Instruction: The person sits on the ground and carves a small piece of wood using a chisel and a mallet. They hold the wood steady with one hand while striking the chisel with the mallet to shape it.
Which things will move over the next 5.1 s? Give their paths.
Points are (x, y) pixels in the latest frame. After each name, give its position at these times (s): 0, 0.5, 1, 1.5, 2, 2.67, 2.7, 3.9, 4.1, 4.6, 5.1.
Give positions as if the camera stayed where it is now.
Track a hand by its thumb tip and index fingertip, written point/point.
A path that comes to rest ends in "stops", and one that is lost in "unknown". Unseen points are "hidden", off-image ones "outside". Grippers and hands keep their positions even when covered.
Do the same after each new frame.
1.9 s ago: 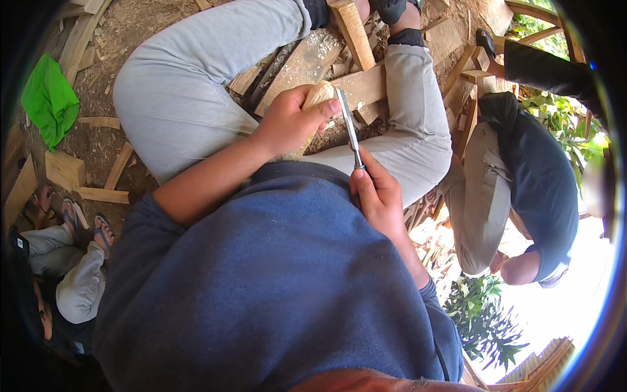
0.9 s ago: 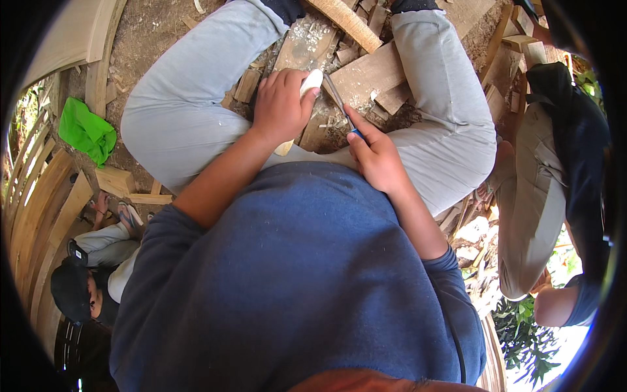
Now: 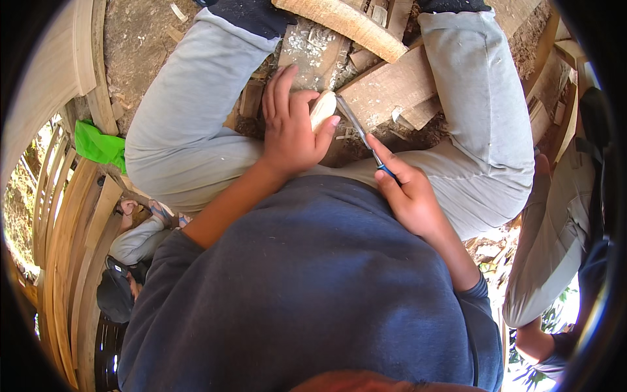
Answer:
small pale carved wood piece: (319, 114) (317, 112) (325, 109) (335, 108) (331, 104) (297, 99) (297, 97) (304, 94) (301, 94) (299, 92) (300, 108)
blue-handled chisel: (375, 157) (371, 156) (348, 119) (383, 142) (393, 142) (368, 156) (367, 153) (321, 129) (325, 129) (322, 123) (392, 133)
left hand: (334, 118)/(315, 93) (329, 114)/(313, 91) (332, 107)/(315, 88) (346, 143)/(338, 125) (333, 145)/(334, 140) (329, 163)/(322, 145) (333, 162)/(325, 144) (339, 152)/(331, 140) (336, 152)/(329, 139) (337, 148)/(331, 133) (357, 153)/(342, 144)
right hand: (379, 174)/(370, 136) (373, 175)/(365, 135) (351, 143)/(349, 108) (380, 165)/(382, 130) (389, 161)/(391, 128) (369, 172)/(365, 132) (368, 171)/(363, 132) (338, 159)/(330, 126) (340, 159)/(330, 125) (334, 149)/(327, 117) (388, 155)/(393, 120)

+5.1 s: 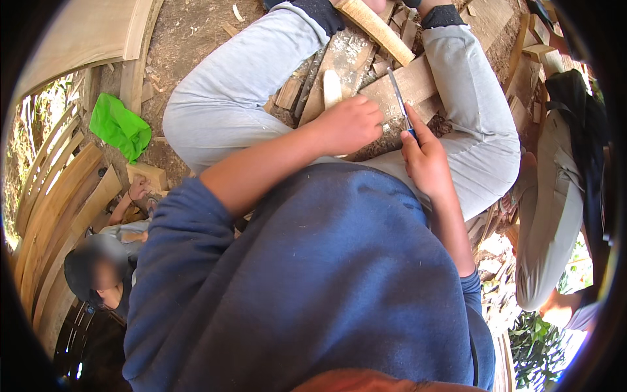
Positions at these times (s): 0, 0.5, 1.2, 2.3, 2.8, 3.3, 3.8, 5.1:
small pale carved wood piece: (333, 98) (339, 113) (339, 110) (334, 109) (335, 107) (334, 110) (340, 110) (347, 103)
blue-handled chisel: (406, 120) (367, 117) (362, 110) (384, 120) (387, 109) (371, 125) (371, 132) (368, 122)
left hand: (377, 138)/(365, 133) (350, 106)/(303, 73) (351, 107)/(308, 70) (341, 129)/(342, 119) (353, 115)/(329, 99) (339, 118)/(313, 80) (340, 123)/(314, 76) (348, 115)/(318, 71)
right hand: (404, 134)/(405, 112) (370, 130)/(366, 106) (367, 127)/(364, 101) (387, 133)/(385, 112) (387, 121)/(387, 106) (376, 141)/(369, 115) (378, 151)/(371, 125) (372, 144)/(366, 115)

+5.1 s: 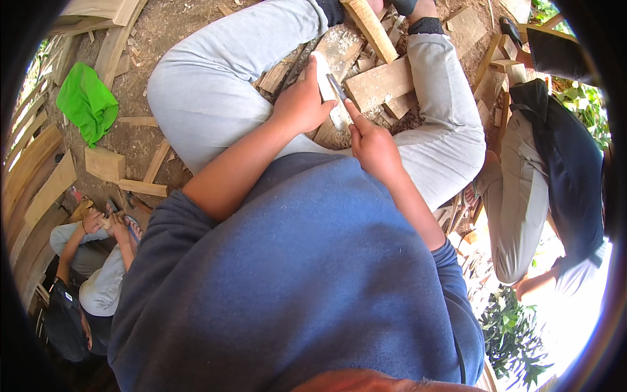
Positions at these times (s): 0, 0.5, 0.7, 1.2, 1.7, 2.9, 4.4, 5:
small pale carved wood piece: (329, 92) (329, 90) (330, 90) (329, 89) (332, 89) (328, 73) (310, 107) (308, 120)
blue-handled chisel: (350, 110) (350, 108) (350, 103) (348, 103) (356, 90) (359, 88) (362, 127) (369, 133)
left hand: (329, 103)/(306, 59) (329, 103)/(306, 59) (330, 103)/(306, 59) (331, 102)/(307, 58) (333, 103)/(311, 59) (315, 47)/(342, 54) (341, 92)/(326, 99) (327, 106)/(314, 115)
right hand: (352, 130)/(348, 103) (351, 123)/(348, 96) (351, 121)/(348, 94) (350, 121)/(346, 95) (354, 101)/(353, 80) (350, 108)/(356, 86) (365, 124)/(354, 133) (369, 137)/(367, 121)

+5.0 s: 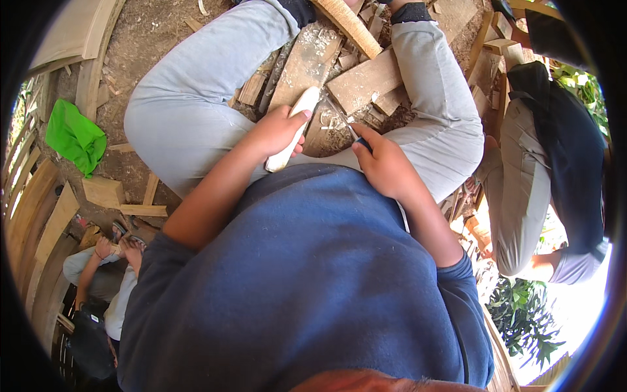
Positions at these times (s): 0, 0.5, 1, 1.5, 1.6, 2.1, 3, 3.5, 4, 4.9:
blue-handled chisel: (358, 138) (343, 125) (340, 119) (339, 120) stops
left hand: (310, 113)/(300, 121) (296, 109)/(293, 125) stops
right hand: (357, 144)/(355, 125) (352, 141)/(342, 115) (352, 143)/(341, 115) (347, 144)/(339, 115) stops

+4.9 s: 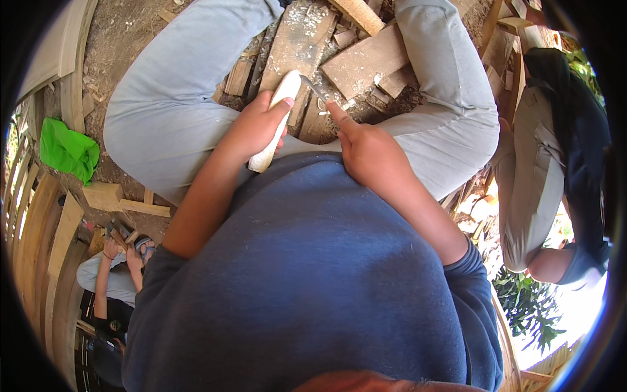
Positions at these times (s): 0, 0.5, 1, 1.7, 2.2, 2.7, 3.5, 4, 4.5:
small pale carved wood piece: (276, 121) (277, 116) (279, 117) (296, 105) (299, 105) (301, 105) (302, 100) stops
blue-handled chisel: (332, 108) (330, 108) (320, 91) (334, 102) (336, 102) (329, 98) (326, 93) (321, 90) (328, 95)
left hand: (290, 99)/(285, 107) (291, 96)/(286, 101) (293, 95)/(289, 101) (302, 88)/(296, 93) (304, 87)/(297, 91) (305, 89)/(296, 98) (302, 83)/(297, 88) stops
right hand: (347, 137)/(335, 105) (354, 140)/(333, 103) (342, 130)/(326, 93) (353, 138)/(338, 101) (355, 136)/(339, 98) (349, 135)/(333, 98) (345, 130)/(329, 89) (337, 124)/(322, 83) (346, 129)/(331, 90)

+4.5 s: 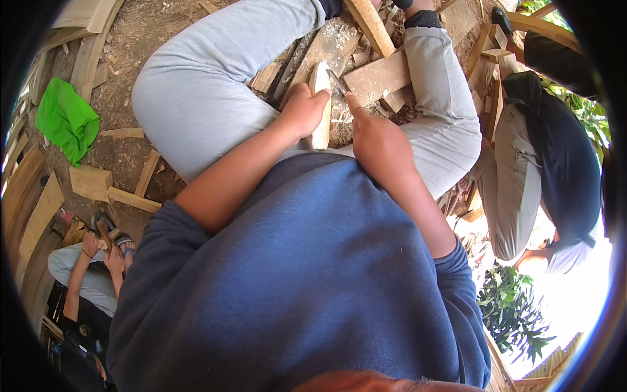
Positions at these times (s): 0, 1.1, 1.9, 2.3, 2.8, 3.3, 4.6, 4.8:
blue-handled chisel: (351, 99) (346, 84) (352, 99) (346, 86) (349, 89) (354, 95) (349, 90) (349, 87)
right hand: (364, 128)/(353, 96) (357, 115)/(350, 86) (367, 134)/(356, 101) (358, 113)/(348, 83) (358, 115)/(351, 87) (361, 117)/(354, 93) (358, 117)/(352, 92) (358, 112)/(350, 87)

